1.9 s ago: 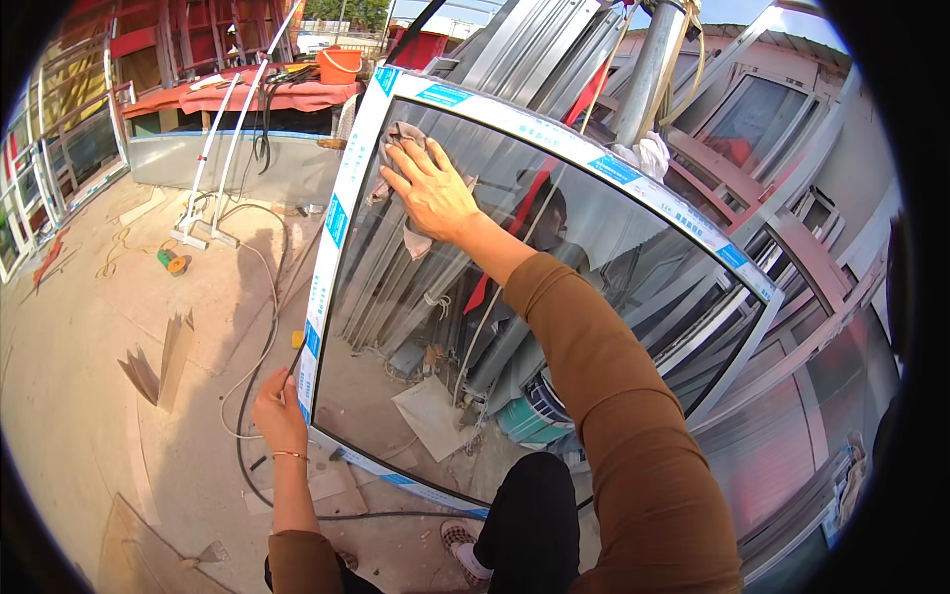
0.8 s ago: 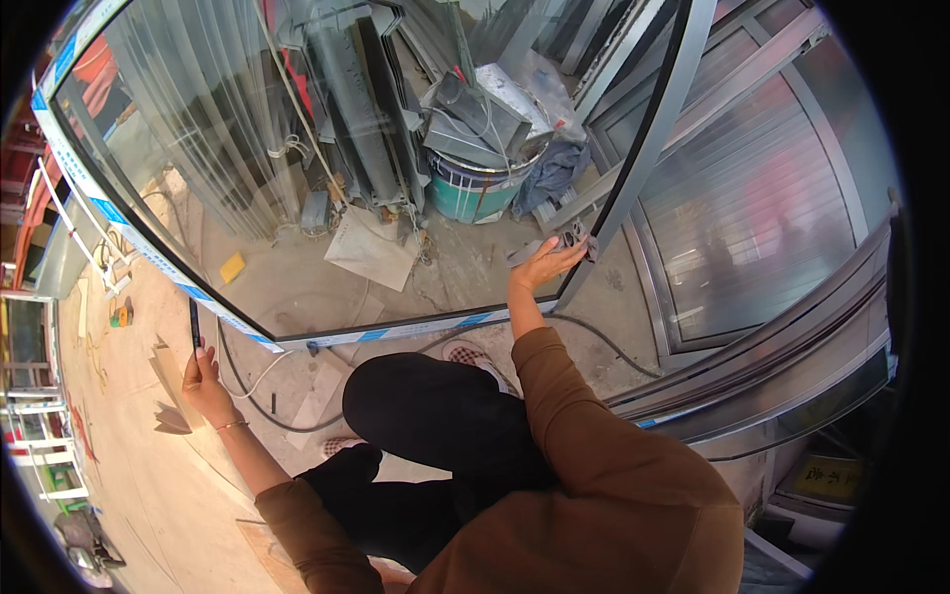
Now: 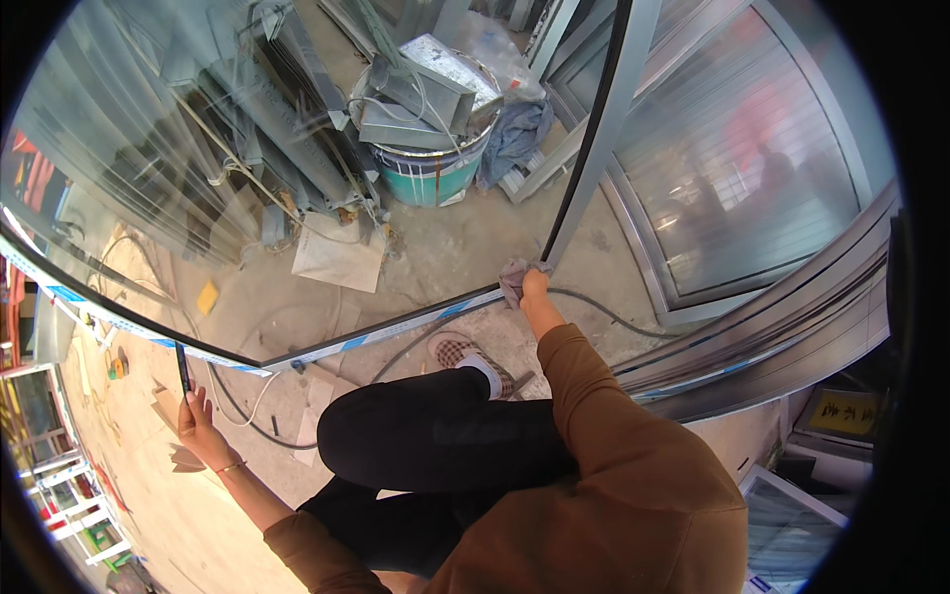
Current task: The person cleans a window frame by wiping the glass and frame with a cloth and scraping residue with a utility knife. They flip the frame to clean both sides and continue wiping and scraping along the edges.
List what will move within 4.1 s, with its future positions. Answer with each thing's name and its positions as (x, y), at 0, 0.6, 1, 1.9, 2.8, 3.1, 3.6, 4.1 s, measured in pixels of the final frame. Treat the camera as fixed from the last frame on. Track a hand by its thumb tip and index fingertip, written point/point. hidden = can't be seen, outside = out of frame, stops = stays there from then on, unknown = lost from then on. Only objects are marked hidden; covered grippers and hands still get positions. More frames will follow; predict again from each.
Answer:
gray wiping cloth: (517, 278) (503, 265) (583, 22) (565, 136) (527, 278) (589, 138) (550, 173) outside
black utility knife blade: (184, 371) (187, 366) (189, 355) (191, 352) (196, 357) (192, 354) (198, 346) (201, 334)
left hand: (188, 394)/(192, 383) (191, 383)/(196, 373) (193, 376)/(197, 366) (196, 375)/(201, 366) (200, 383)/(205, 371) (197, 379)/(202, 367) (202, 371)/(207, 360) (205, 358)/(208, 348)
right hand: (522, 267)/(516, 265) (513, 241)/(504, 245) (590, 56)/(606, 14) (577, 151)/(586, 124) (534, 264)/(536, 266) (604, 139)/(600, 124) (548, 191)/(556, 145) (386, 17)/outside

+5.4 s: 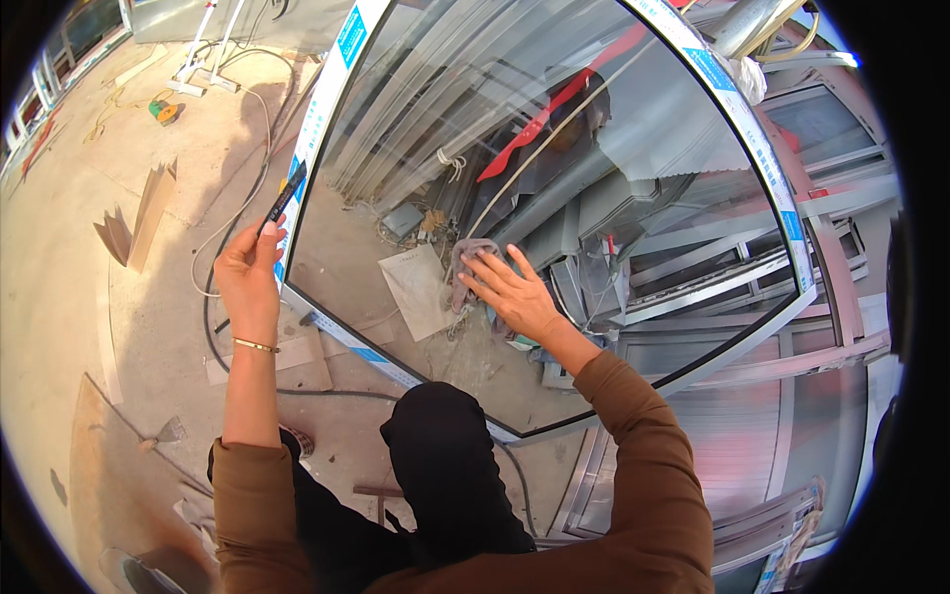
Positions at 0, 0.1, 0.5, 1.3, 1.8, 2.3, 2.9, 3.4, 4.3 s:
gray wiping cloth: (472, 267) (570, 169) (471, 325) (416, 329) (443, 78) (421, 257) (412, 364) (464, 317) (559, 119)
black utility knife blade: (285, 198) (284, 198) (271, 198) (250, 203) (236, 206) (205, 223) (214, 222) (222, 220) (274, 234)
left hand: (271, 222)/(277, 216) (269, 223)/(275, 217) (261, 221)/(267, 217) (258, 210)/(258, 202) (229, 217)/(224, 213) (202, 234)/(201, 237) (203, 241)/(191, 239) (214, 229)/(213, 226) (273, 233)/(265, 239)
right hand: (493, 293)/(469, 276) (578, 184)/(565, 148) (500, 352)/(468, 331) (437, 353)/(416, 338) (422, 114)/(435, 65) (307, 293)/(292, 278) (426, 385)/(420, 378) (483, 341)/(470, 334) (564, 131)/(548, 104)

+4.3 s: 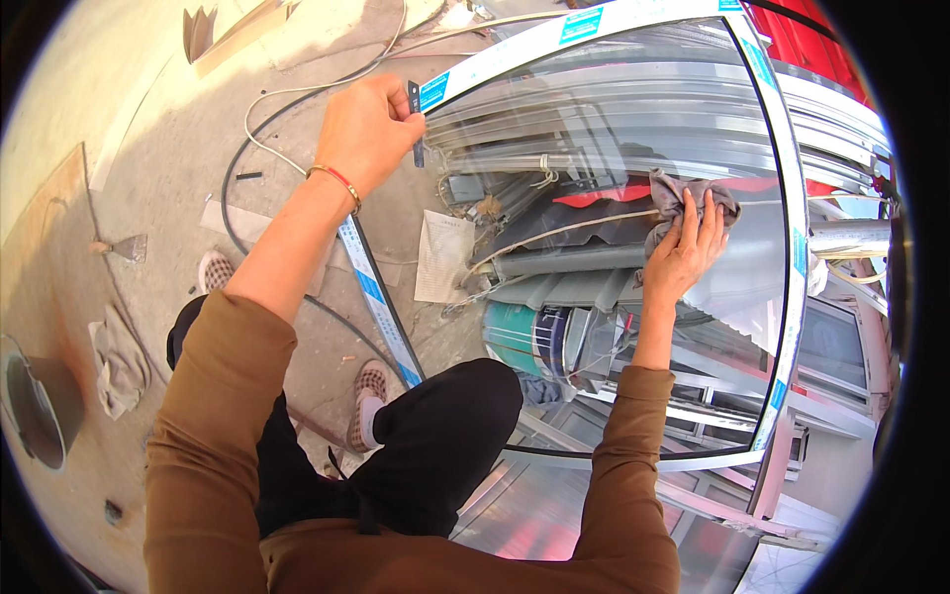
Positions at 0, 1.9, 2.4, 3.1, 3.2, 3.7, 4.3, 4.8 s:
aluminum-framed glass window: (579, 245) (609, 198) (607, 211) (696, 328) (662, 308) (850, 162) (836, 127) (836, 122)
gray wiping cloth: (686, 208) (783, 375) (771, 394) (772, 522) (753, 520) hidden outside hidden
black utility knife blade: (416, 123) (373, 183) (330, 185) hidden hidden hidden hidden hidden
left hand: (416, 122)/(403, 121) (370, 174)/(360, 173) (326, 184)/(319, 184) unknown
right hand: (683, 218)/(686, 192) (803, 365)/(802, 360) (794, 386)/(789, 378) (782, 490)/(776, 488) (756, 502)/(749, 503) unknown

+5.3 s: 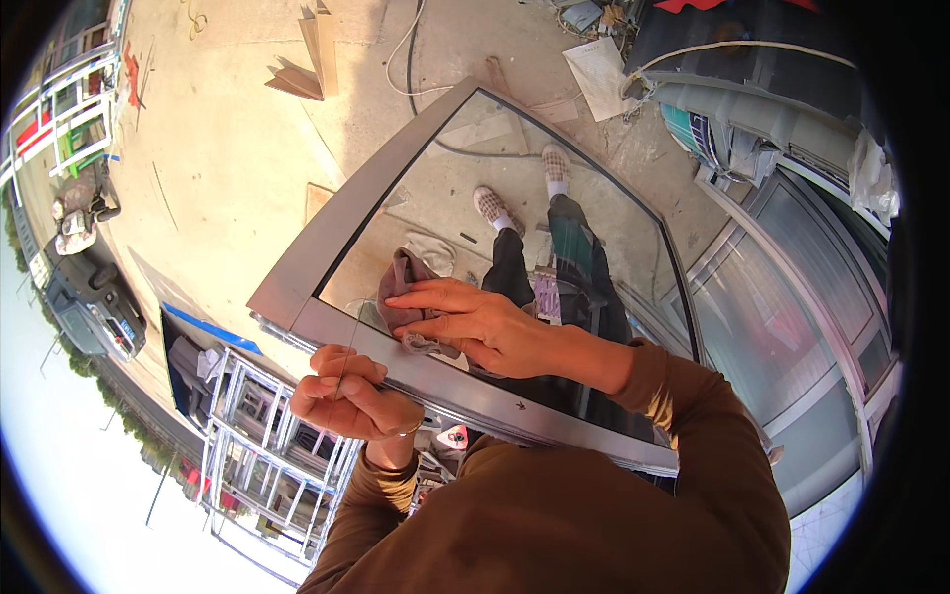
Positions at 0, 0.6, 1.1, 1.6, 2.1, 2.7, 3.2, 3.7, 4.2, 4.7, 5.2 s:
aluminum-framed glass window: (505, 252) (485, 233) (454, 240) (526, 219) (538, 204) (520, 221) (562, 245) (598, 269) (587, 281) (577, 271) (556, 268)
gray wiping cloth: (411, 301) (388, 289) (427, 200) (566, 223) (491, 156) (655, 271) (560, 177) (540, 211) (699, 346) (690, 344) (696, 352)
black utility knife blade: hidden hidden (352, 377) (334, 376) (330, 372) (304, 402) (296, 346) (330, 311) (317, 321) (306, 330) (265, 350)
left hand: (326, 371)/(324, 370) (328, 380)/(326, 380) (340, 393)/(335, 390) (321, 388)/(322, 379) (312, 387)/(333, 385) (325, 372)/(274, 369) (326, 329)/(270, 309) (375, 322)/(294, 284) (370, 372)/(281, 326) (340, 375)/(256, 344) (283, 380)/(245, 362)
right hand: (460, 332)/(418, 331) (426, 317)/(386, 315) (429, 227)/(403, 206) (572, 242)/(567, 226) (495, 175)/(488, 165) (647, 260)/(649, 265) (567, 189)/(563, 184) (542, 246)/(540, 225) (680, 350)/(682, 339) (683, 350)/(686, 338) (688, 363)/(690, 351)

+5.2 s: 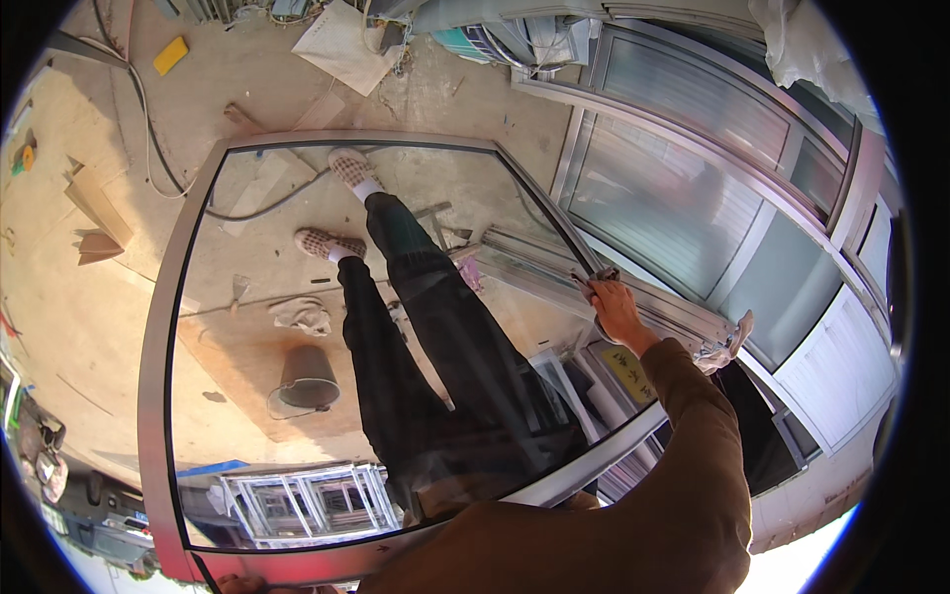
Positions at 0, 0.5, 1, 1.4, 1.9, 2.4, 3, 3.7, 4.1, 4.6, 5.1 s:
aluminum-framed glass window: (378, 319) (377, 314) (308, 334) (290, 363) (264, 391) (271, 387) (304, 348) (303, 330) (295, 320) (267, 333) (259, 329)
gray wiping cloth: (598, 282) (551, 228) (268, 447) (463, 258) (478, 299) (228, 448) (191, 544) (261, 554) (262, 526) (262, 512) (267, 512)
black utility knife blade: (205, 573) (212, 584) (220, 592) outside outside (229, 591) (205, 580) (215, 531) (208, 485) (348, 227) (309, 237)
left hand: (229, 589)/(204, 585) outside outside outside outside outside outside (272, 545)/(204, 548) (256, 554)/(246, 564) (268, 559)/(254, 548) (263, 552)/(258, 554)
right hand: (595, 300)/(591, 283) (544, 234)/(544, 227) (318, 452)/(279, 451) (458, 283)/(459, 279) (495, 325)/(479, 314) (281, 480)/(262, 467) outside/(223, 593) (213, 528)/(217, 548) (216, 477)/(204, 492) (344, 228)/(348, 221) (317, 232)/(319, 227)

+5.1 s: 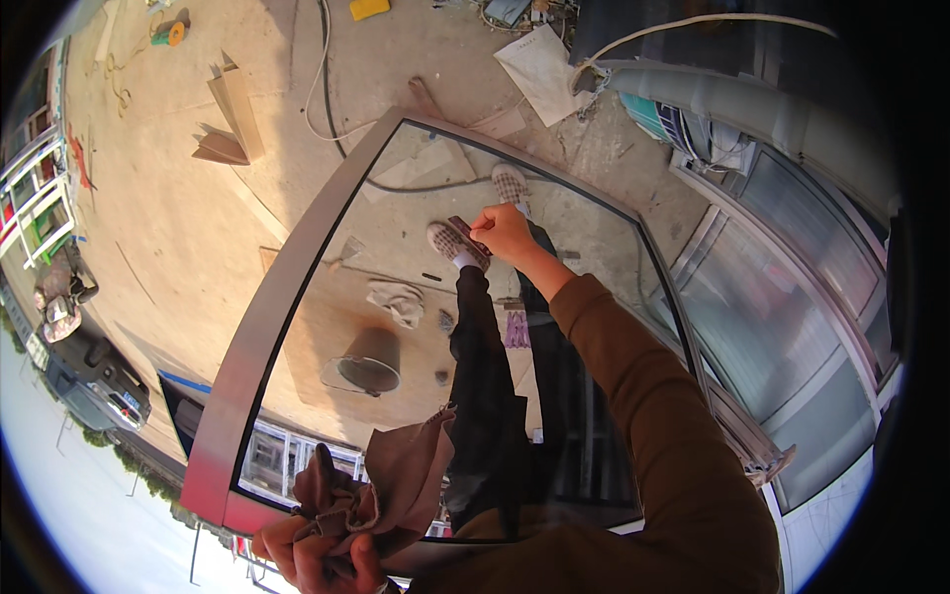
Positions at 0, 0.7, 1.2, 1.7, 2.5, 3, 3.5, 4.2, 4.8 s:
aluminum-framed glass window: (460, 304) (466, 303) (454, 308) (460, 317) (495, 379) (534, 438) (529, 399) (527, 402) (511, 405)
gray wiping cloth: (378, 487) (376, 489) (378, 487) (364, 512) (313, 511) (267, 525) (444, 434) (419, 490) (412, 485)
black utility knife blade: (469, 235) (456, 212) (419, 210) (357, 321) (386, 376) (407, 453) (645, 397) (357, 341) (348, 354)
left hand: (354, 527)/(343, 527) (342, 523)/(332, 523) (363, 525)/(345, 532) (327, 571)/(309, 538) (274, 585)/(238, 539) (224, 572)/(220, 537) (480, 483)/(484, 443) (412, 524)/(412, 507) (413, 518)/(413, 503)
right hand: (479, 234)/(482, 230) (455, 213)/(458, 212) (423, 214)/(425, 212) (381, 327)/(379, 322) (405, 386)/(406, 378) (446, 441)/(447, 436) (647, 402)/(648, 399) (373, 341)/(357, 332) (373, 347)/(356, 344)

